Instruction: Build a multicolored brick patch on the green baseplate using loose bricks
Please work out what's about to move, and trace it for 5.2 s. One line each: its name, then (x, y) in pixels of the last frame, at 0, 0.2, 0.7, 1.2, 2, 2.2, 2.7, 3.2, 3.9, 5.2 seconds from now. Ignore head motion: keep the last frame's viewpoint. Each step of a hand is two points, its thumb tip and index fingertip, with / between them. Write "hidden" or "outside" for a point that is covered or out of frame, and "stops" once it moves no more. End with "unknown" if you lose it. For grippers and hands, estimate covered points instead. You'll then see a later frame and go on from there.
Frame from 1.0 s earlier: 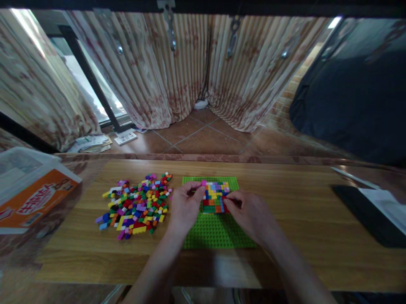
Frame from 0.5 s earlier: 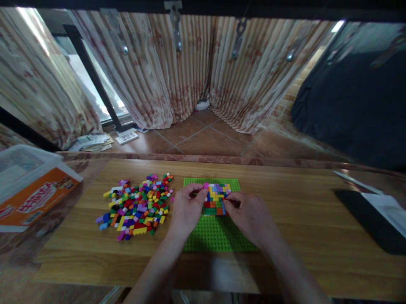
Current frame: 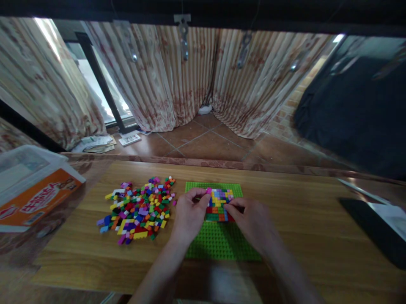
small pink brick: (209, 192) (209, 192) (209, 191) (209, 191) (209, 192) (211, 190) (225, 198) (233, 204) (231, 205) (230, 204)
left hand: (210, 195)/(211, 195) (210, 195)/(211, 195) (210, 195)/(211, 196) (210, 195)/(211, 196) (210, 196)/(211, 195) (213, 195)/(213, 194) (222, 197)/(219, 210) (208, 194)/(207, 199) (210, 198)/(210, 199) (209, 200)/(204, 187)
right hand: (227, 205)/(225, 211) (230, 204)/(226, 212) (229, 202)/(227, 211) (228, 202)/(226, 210) (227, 201)/(225, 209) (231, 197)/(225, 199) (226, 202)/(216, 196) (236, 205)/(231, 206) (229, 203)/(231, 204) (233, 191)/(229, 187)

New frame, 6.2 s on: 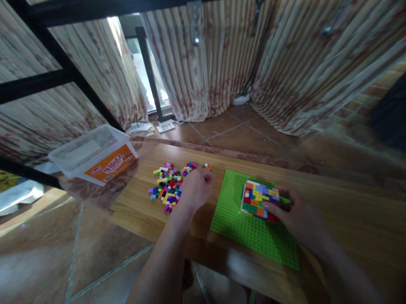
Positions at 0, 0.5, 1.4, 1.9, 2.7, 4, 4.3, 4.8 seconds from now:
small green brick: hidden hidden (249, 191) (250, 193) (272, 190) (243, 196) stops
left hand: (209, 181)/(216, 183) (200, 185)/(204, 187) (245, 194)/(251, 192) (247, 196)/(255, 195) (236, 185)/(243, 184) (237, 196)/(246, 200) stops
right hand: (264, 201)/(273, 191) (262, 199)/(270, 190) (252, 199)/(245, 187) (255, 197)/(246, 193) (276, 196)/(271, 192) (246, 196)/(244, 197) (248, 196)/(244, 197) (247, 192)/(246, 195)

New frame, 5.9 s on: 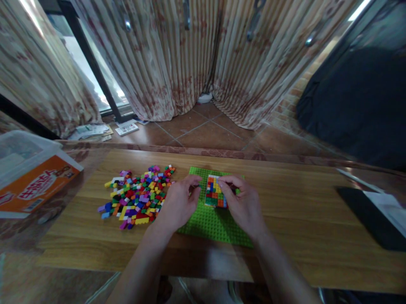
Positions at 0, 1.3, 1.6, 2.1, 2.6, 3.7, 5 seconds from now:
left hand: (199, 189)/(204, 182) (211, 190)/(208, 178) (212, 191)/(209, 178) (215, 194)/(214, 182) (203, 190)/(206, 185) (209, 190)/(212, 188) (156, 167)/(160, 168)
right hand: (221, 182)/(217, 184) (212, 191)/(208, 188) (213, 192)/(207, 190) (215, 194)/(210, 192) (216, 194)/(212, 195) (213, 194)/(214, 197) (167, 215)/(166, 216)

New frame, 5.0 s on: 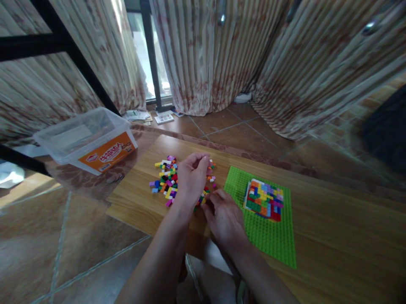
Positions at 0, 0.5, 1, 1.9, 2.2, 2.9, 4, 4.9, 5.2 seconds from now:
small yellow brick: hidden (238, 185) (251, 189) (277, 197) (261, 198) (260, 197) hidden hidden hidden
left hand: (210, 157)/(212, 159) (238, 182)/(237, 187) (252, 191)/(252, 195) (250, 182)/(248, 186) (251, 182)/(250, 185) (249, 183)/(248, 185) (253, 187)/(251, 189) (270, 193)/(268, 194) (270, 195)/(270, 198)
right hand: (206, 204)/(204, 205) (237, 188)/(236, 187) (251, 194)/(247, 194) (279, 200)/(274, 196) (265, 199)/(262, 197) (263, 200)/(262, 197) (263, 194)/(263, 198) (267, 194)/(263, 194) (269, 196)/(266, 199)

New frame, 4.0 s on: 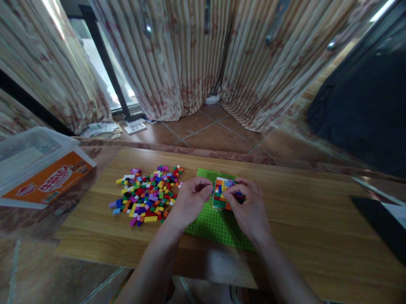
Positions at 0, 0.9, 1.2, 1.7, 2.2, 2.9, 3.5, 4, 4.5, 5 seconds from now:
small green brick: hidden (221, 193) (223, 193) (225, 192) (240, 186) (228, 196) (229, 197) hidden hidden hidden
left hand: (214, 187)/(214, 190) (226, 192)/(226, 192) (226, 193)/(228, 195) (227, 192)/(227, 193) (219, 185)/(217, 184) (214, 184)/(213, 182) (218, 187)/(218, 188) (220, 190)/(223, 190) (229, 196)/(229, 195) (229, 195)/(227, 196)
right hand: (226, 191)/(227, 195) (225, 192)/(223, 193) (226, 194)/(225, 197) (228, 197)/(227, 196) (244, 190)/(237, 185) (230, 198)/(229, 195) (230, 197)/(231, 197) (238, 189)/(235, 190) (226, 193)/(224, 195) (226, 196)/(225, 195)

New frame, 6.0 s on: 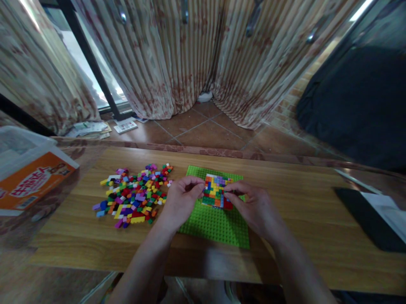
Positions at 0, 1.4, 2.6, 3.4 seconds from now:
small purple brick: (223, 191) (222, 189) (232, 184) hidden
right hand: (226, 194)/(222, 193) (224, 191)/(223, 192) (233, 187)/(230, 186) (223, 195)/(222, 194)

